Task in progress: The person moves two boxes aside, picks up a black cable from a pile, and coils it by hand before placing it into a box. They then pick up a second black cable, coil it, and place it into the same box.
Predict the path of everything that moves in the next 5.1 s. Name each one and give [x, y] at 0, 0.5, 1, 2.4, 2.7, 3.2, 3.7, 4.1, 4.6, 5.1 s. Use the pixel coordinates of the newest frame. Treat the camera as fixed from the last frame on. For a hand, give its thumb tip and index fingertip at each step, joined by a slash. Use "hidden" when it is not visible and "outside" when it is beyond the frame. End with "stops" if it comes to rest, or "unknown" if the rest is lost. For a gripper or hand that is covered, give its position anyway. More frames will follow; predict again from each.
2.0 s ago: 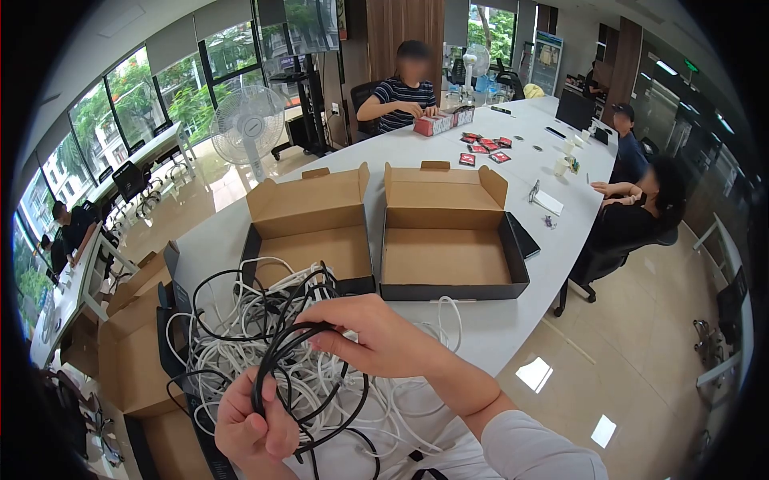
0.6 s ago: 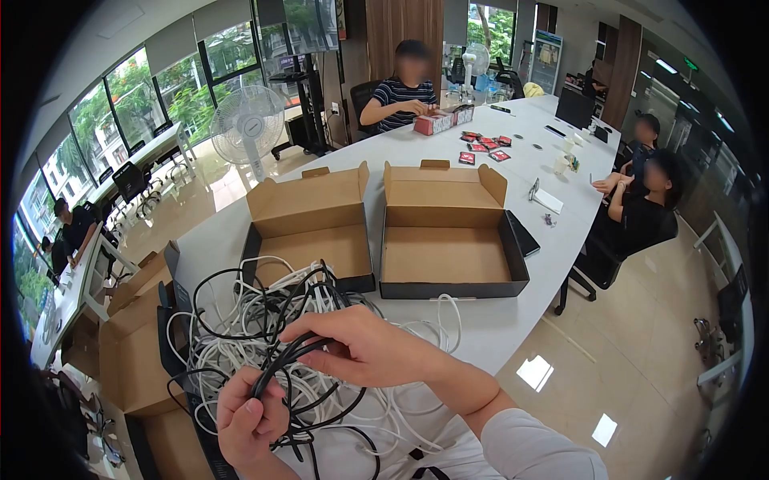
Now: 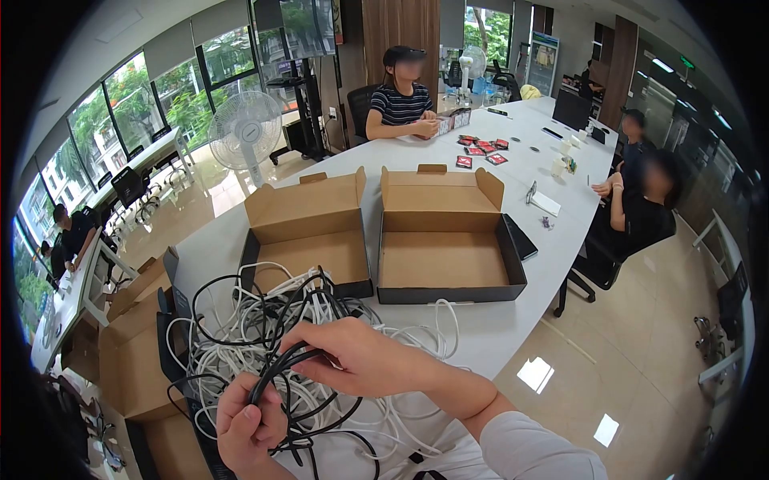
black cable: [303, 386] [301, 388] [300, 385] [280, 377] [282, 374] [287, 318] [287, 308] [290, 302] [317, 289] [321, 334]
right hand: [303, 370]/[290, 349] [302, 373]/[290, 348] [299, 369]/[289, 347] [300, 359]/[280, 308] [302, 349]/[282, 315] [346, 267]/[321, 262] [342, 260]/[318, 258] [349, 257]/[327, 239] [407, 224]/[387, 201] [347, 274]/[316, 251]

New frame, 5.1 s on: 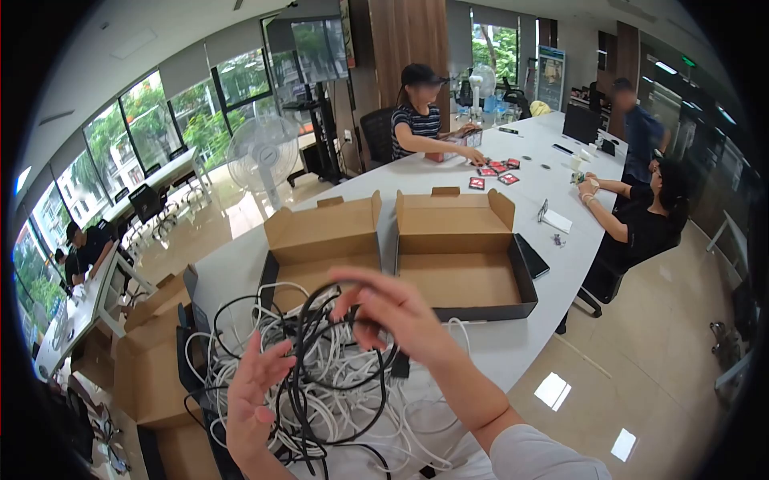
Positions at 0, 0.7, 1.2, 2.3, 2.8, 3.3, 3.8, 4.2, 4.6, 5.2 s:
black cable: [339, 348] [317, 391] [330, 406] [307, 321] [254, 343] [269, 358] [279, 354] [284, 356] [267, 350] [248, 347]
left hand: [264, 416]/[255, 334] [242, 374]/[256, 355] [270, 380]/[256, 346] [344, 383]/[316, 365] [208, 369]/[224, 366] [201, 373]/[229, 378] [231, 375]/[249, 385] [238, 370]/[257, 393] [223, 372]/[239, 395] [213, 353]/[227, 378]
right hand: [363, 294]/[335, 274] [337, 378]/[312, 357] [325, 386]/[312, 379] [368, 296]/[358, 319] [291, 372]/[279, 369] [316, 331]/[305, 350] [326, 325]/[327, 351] [327, 339]/[326, 359] [321, 331]/[312, 321] [319, 297]/[293, 314]

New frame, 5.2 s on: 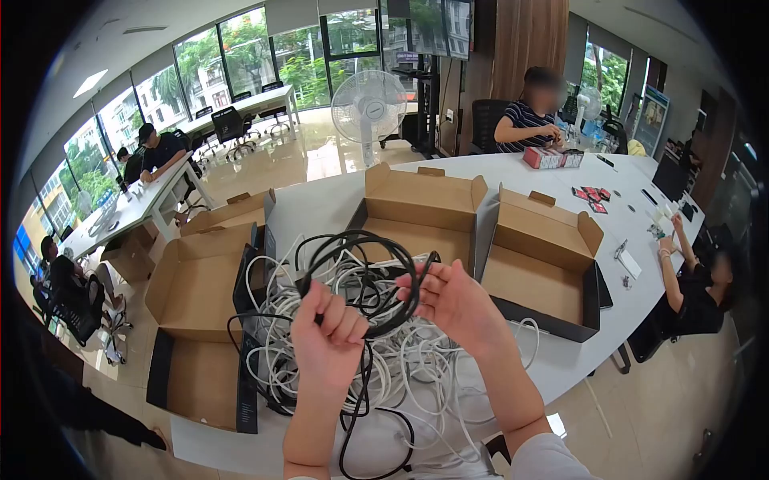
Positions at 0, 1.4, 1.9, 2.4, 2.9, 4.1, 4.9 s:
black cable: [358, 284] [399, 340] [402, 346] [397, 341] [386, 312] [334, 296] [312, 286]
left hand: [312, 280]/[319, 311] [390, 302]/[399, 287] [381, 305]/[382, 292] [375, 300]/[371, 299] [327, 313]/[349, 330] [257, 301]/[282, 331] [238, 300]/[263, 330]
right hand: [453, 255]/[415, 263] [433, 380]/[442, 380] [453, 373]/[462, 383] [454, 355]/[449, 373] [466, 274]/[439, 293] [437, 313]/[434, 294] [394, 407]/[390, 392]

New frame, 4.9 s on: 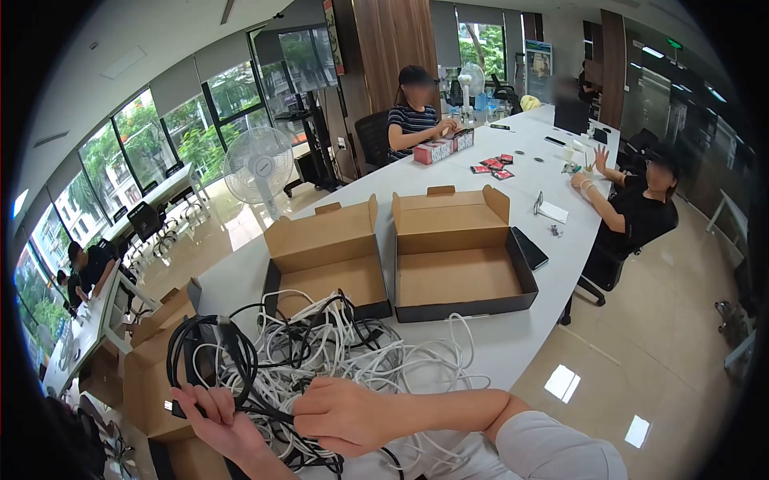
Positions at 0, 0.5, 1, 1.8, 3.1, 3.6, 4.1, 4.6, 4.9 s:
black cable: [214, 364] [234, 376] [272, 387] [277, 377] [290, 385] [302, 393] [311, 384] [308, 384] [326, 382]
left hand: [171, 391]/[199, 409] [180, 406]/[204, 415] [204, 426]/[227, 441] [205, 401]/[231, 419] [223, 404]/[249, 392] [232, 405]/[261, 413] [283, 439]/[279, 394] [269, 424]/[267, 387] [319, 435]/[320, 415]
right hand: [323, 445]/[310, 433] [311, 400]/[302, 396] [305, 365]/[309, 315] [325, 328]/[285, 323] [338, 397]/[309, 337] [339, 398]/[303, 364] [320, 362]/[308, 339] [324, 353]/[310, 331] [331, 339]/[312, 322]

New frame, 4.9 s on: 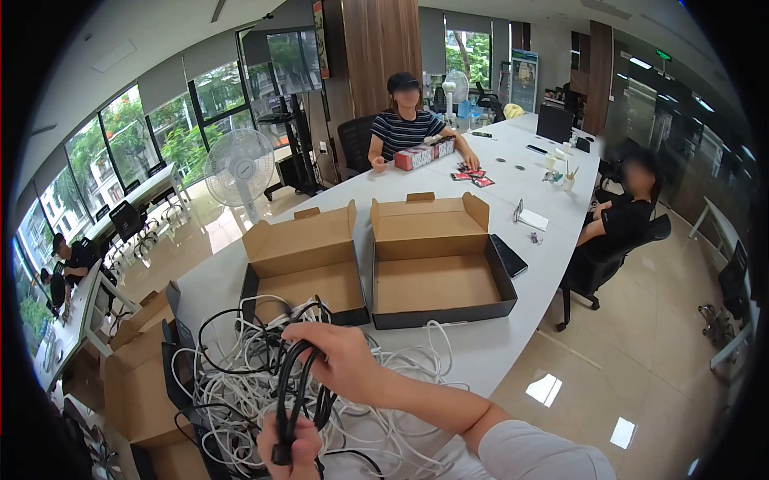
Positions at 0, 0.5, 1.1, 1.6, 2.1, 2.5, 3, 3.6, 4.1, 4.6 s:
black cable: [303, 390] [286, 385] [284, 389] [273, 398] [272, 405] [272, 400] [263, 415] [283, 438] [288, 439] [286, 425]
left hand: [297, 444]/[297, 424] [228, 417]/[257, 427] [225, 417]/[253, 427] [220, 426]/[245, 423] [209, 413]/[240, 427] [217, 414]/[243, 423] [211, 420]/[223, 412] [234, 433]/[235, 430] [250, 461]/[258, 434] [299, 454]/[263, 422]
right hand: [307, 346]/[288, 330] [306, 362]/[290, 307] [306, 361]/[275, 329] [310, 380]/[274, 358] [309, 384]/[295, 396] [320, 394]/[311, 417] [313, 407]/[302, 427] [331, 449]/[305, 456] [326, 444]/[304, 441] [329, 421]/[334, 422]

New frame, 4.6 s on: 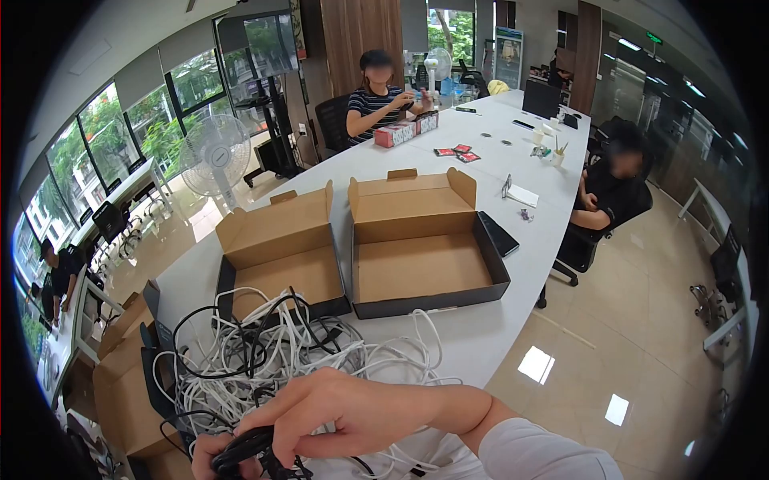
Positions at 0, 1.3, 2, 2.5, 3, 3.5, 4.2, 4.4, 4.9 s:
black cable: [250, 450] [235, 428] [251, 389] [245, 384] [207, 363] [192, 368] [299, 259] [341, 241] [340, 275]
left hand: outside/[229, 443] [235, 420]/[219, 413] [239, 425]/[186, 368] [216, 400]/[211, 382] [184, 399]/[167, 376] [167, 405]/[152, 384] [162, 473]/[124, 409] [148, 478]/[115, 426] [186, 463]/[164, 433]
right hand: [296, 446]/[300, 449] [251, 415]/[232, 387] [257, 407]/[235, 365] [264, 368]/[240, 335] [266, 364]/[254, 302] [250, 407]/[219, 392] [318, 300]/[315, 283] [357, 277]/[355, 262] [366, 300]/[359, 293]

